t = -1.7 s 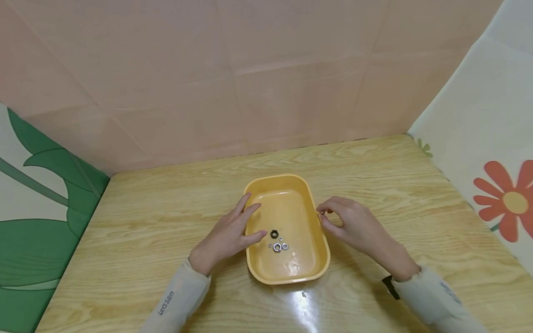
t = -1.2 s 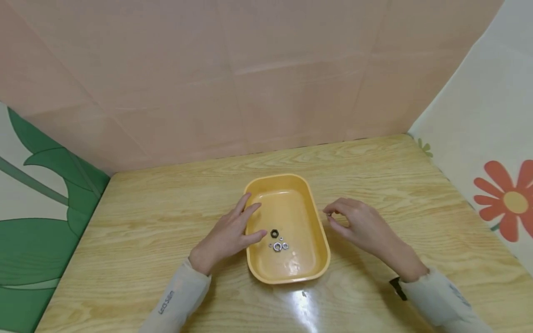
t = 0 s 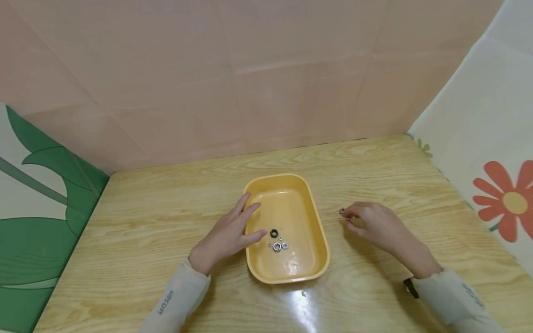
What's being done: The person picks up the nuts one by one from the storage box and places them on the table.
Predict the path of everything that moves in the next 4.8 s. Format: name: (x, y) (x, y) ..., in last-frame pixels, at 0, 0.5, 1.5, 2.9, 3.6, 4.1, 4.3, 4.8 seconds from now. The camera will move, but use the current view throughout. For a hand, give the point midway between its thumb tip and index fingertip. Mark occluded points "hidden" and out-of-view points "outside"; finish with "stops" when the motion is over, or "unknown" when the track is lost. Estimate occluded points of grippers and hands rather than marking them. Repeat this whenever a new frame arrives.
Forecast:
right hand: (355, 221) (359, 221) (359, 220) (331, 208) (311, 217) (300, 223) (298, 224) (292, 228)

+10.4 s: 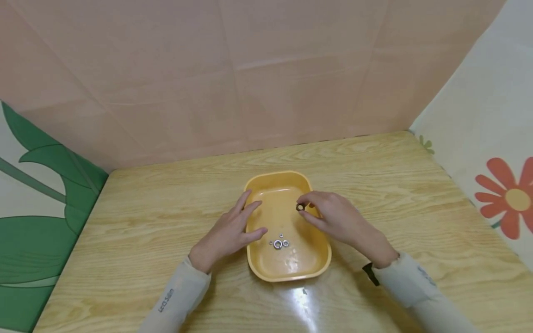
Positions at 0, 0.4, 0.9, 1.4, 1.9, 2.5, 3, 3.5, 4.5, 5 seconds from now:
black hex nut: (300, 207) (305, 201) (317, 195) (325, 193) (334, 195) (342, 196) (348, 198) (349, 201) stops
right hand: (309, 208) (314, 204) (326, 197) (335, 195) (343, 197) (351, 197) (355, 200) (359, 202) (344, 194) (332, 200)

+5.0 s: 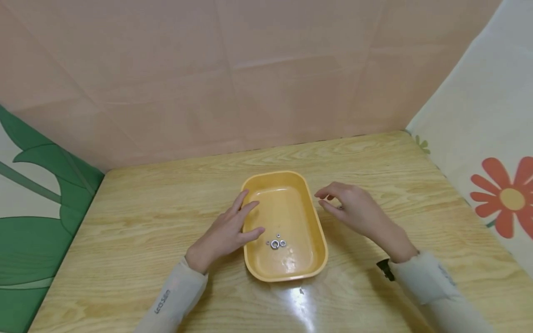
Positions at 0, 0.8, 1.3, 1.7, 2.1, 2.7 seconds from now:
right hand: (329, 200) (304, 220) (291, 231) (288, 236) (289, 238) (292, 244)

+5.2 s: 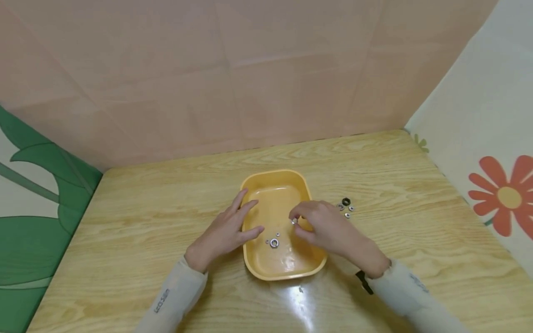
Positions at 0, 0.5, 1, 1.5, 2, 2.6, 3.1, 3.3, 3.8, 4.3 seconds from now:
silver hex nut: (295, 221) (310, 210) (323, 207) (337, 210) (346, 212) (354, 215) (356, 216) (355, 215) (355, 215) hidden
right hand: (304, 223) (321, 212) (332, 208) (346, 213) (358, 214) (365, 216) (366, 218) (365, 218) (363, 216) (351, 204)

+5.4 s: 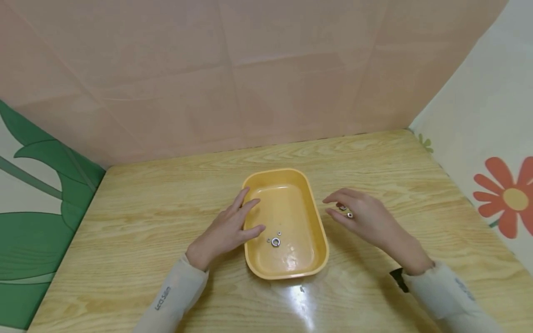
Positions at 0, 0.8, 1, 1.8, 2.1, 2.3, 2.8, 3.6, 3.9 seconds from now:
right hand: (337, 208) (315, 215) (308, 217) (294, 226) (292, 228) (291, 229) (290, 231) (289, 237) (289, 237)

